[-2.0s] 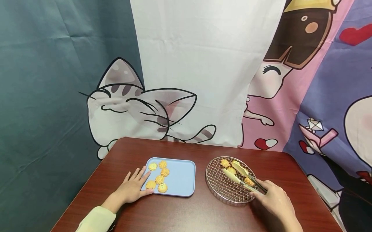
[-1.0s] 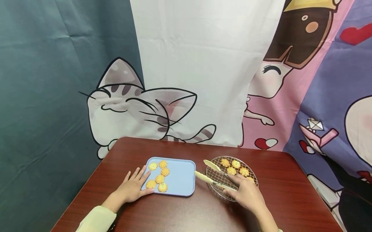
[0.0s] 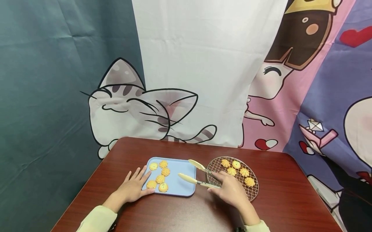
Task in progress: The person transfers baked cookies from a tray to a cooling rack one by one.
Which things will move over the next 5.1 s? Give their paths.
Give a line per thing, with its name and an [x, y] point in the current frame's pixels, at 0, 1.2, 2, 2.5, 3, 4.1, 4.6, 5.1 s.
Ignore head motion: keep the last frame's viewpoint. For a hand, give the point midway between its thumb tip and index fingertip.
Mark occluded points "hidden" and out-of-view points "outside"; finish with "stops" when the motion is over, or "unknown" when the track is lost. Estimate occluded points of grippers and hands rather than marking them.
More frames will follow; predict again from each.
yellow-tipped metal tongs: [204, 178] [192, 178] [187, 185] [185, 186] [184, 185] [183, 185] [186, 185] [192, 184]
pale yellow speckled cookie: [163, 188] [163, 188] [163, 188] [163, 188] [163, 188] [164, 185] [167, 184] [172, 182]
right hand: [209, 181] [197, 182] [193, 188] [191, 190] [190, 189] [189, 188] [192, 188] [198, 188]

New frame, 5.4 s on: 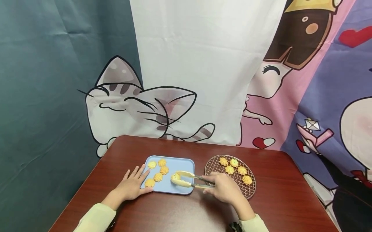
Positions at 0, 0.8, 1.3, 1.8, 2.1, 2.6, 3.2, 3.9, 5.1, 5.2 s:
yellow-tipped metal tongs: [195, 181] [210, 182] [218, 183] [227, 181] [230, 181] [233, 179] [234, 177] [234, 174] [221, 170] [218, 170]
pale yellow speckled cookie: [176, 177] [191, 176] [198, 176] [207, 173] [210, 172] [214, 170] [216, 167] stops
right hand: [202, 185] [217, 187] [225, 188] [235, 187] [238, 186] [241, 185] [242, 182] [240, 180] [227, 175] [224, 175]

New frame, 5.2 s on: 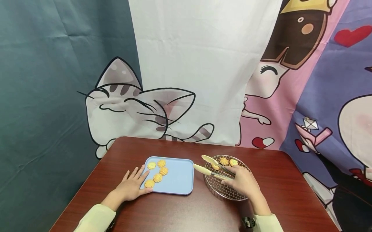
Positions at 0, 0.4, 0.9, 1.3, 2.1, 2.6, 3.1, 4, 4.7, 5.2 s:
yellow-tipped metal tongs: [217, 170] [207, 170] [199, 171] [193, 172] [185, 174] [182, 174] [180, 174] [180, 174] [180, 175] [186, 175]
right hand: [223, 175] [213, 175] [204, 175] [199, 176] [190, 177] [186, 177] [185, 178] [185, 179] [185, 178] [191, 178]

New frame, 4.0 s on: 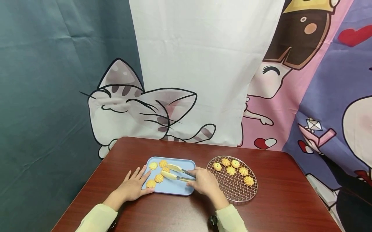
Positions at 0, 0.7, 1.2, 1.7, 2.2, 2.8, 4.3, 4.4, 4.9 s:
yellow-tipped metal tongs: [181, 175] [182, 175] [187, 175] [196, 177] [207, 178] [219, 180] [240, 188] [241, 188] [247, 190]
golden swirl cookie: [166, 169] [167, 170] [171, 169] [180, 169] [189, 170] [200, 170] [221, 175] [222, 175] [228, 176]
right hand: [186, 179] [187, 179] [192, 179] [202, 182] [214, 183] [226, 186] [248, 195] [249, 196] [256, 198]

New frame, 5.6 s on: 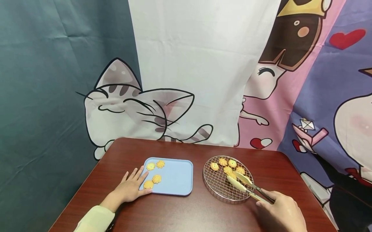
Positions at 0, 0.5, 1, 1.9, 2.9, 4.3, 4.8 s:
yellow-tipped metal tongs: [251, 189] [251, 190] [251, 190] [242, 187] [212, 181] [185, 181] [180, 180]
right hand: [259, 198] [260, 198] [260, 199] [251, 195] [219, 186] [191, 184] [185, 183]

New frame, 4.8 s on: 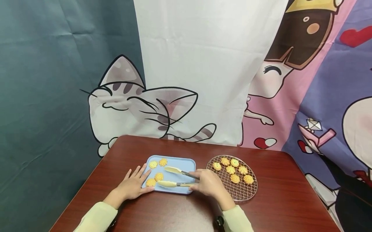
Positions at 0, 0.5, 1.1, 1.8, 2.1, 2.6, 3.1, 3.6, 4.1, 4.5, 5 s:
yellow-tipped metal tongs: [182, 179] [180, 178] [179, 177] [180, 177] [183, 176] [192, 177] [204, 178] [213, 179] [224, 182] [231, 184] [238, 184]
golden swirl cookie: [159, 177] [159, 177] [160, 176] [161, 175] [164, 174] [173, 172] [183, 171] [193, 170] [204, 173] [211, 173] [218, 174]
right hand: [187, 182] [186, 181] [184, 180] [186, 180] [190, 179] [199, 181] [211, 182] [222, 184] [232, 187] [240, 190] [246, 191]

